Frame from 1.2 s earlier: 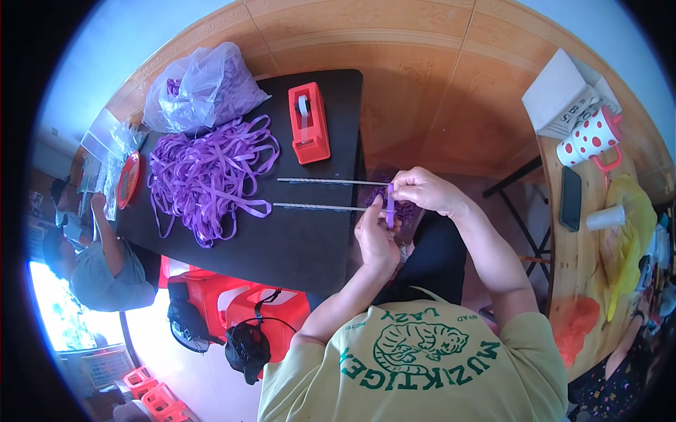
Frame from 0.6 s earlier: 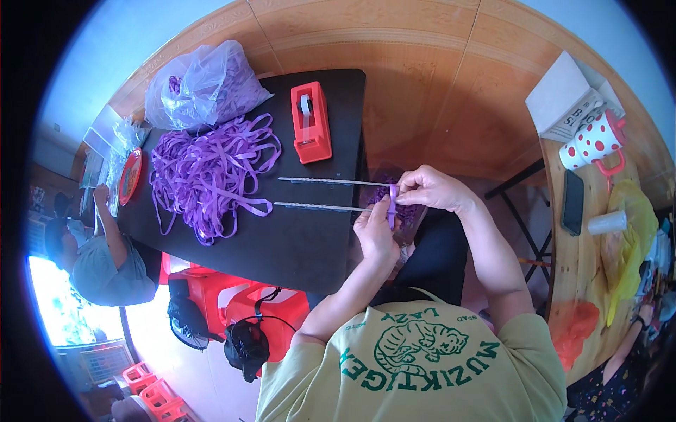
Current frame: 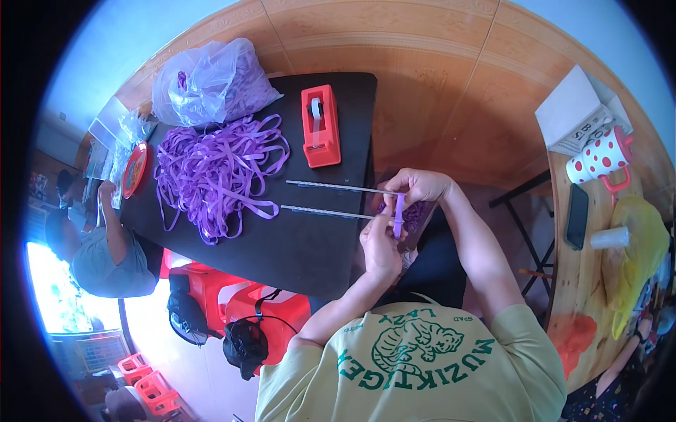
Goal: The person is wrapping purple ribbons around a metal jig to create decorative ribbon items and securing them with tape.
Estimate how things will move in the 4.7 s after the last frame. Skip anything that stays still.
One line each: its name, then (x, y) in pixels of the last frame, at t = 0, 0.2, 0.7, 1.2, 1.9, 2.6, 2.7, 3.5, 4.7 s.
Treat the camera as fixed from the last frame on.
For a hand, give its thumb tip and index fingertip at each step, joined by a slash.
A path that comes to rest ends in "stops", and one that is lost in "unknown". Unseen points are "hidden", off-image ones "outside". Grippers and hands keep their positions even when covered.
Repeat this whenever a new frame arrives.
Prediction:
left hand: (387, 211)/(392, 214) (393, 214)/(396, 218) (397, 214)/(398, 219) (400, 213)/(400, 217) (402, 214)/(402, 210) (399, 214)/(400, 211) stops
right hand: (399, 213)/(390, 209) (397, 213)/(390, 211) (391, 195)/(382, 189) (403, 200)/(399, 200) (393, 205)/(398, 205) (403, 205)/(405, 205) (402, 205)/(404, 205) (418, 209)/(414, 205) (401, 203)/(397, 181)

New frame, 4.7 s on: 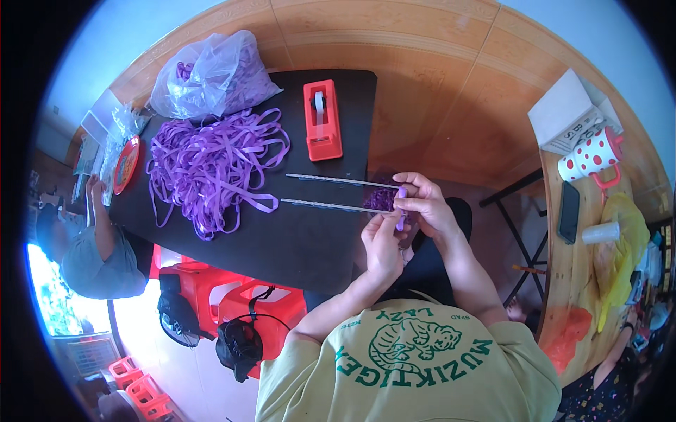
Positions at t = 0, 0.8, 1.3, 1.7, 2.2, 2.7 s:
purple ribbon wound into a bow: (401, 209) (419, 197) hidden hidden hidden hidden
loose purple ribbon strip: (264, 202) (264, 202) (283, 207) (358, 234) (431, 239) (452, 218)
left hand: (395, 213)/(399, 215) (364, 278)/(371, 271) (327, 249)/(331, 238) (352, 273)/(354, 258) (399, 275)/(403, 243) (432, 248)/(440, 244)
right hand: (400, 198)/(395, 177) (426, 177)/(427, 172) (408, 219)/(401, 207) (411, 251)/(402, 246) (461, 214)/(452, 210) (478, 197)/(468, 194)

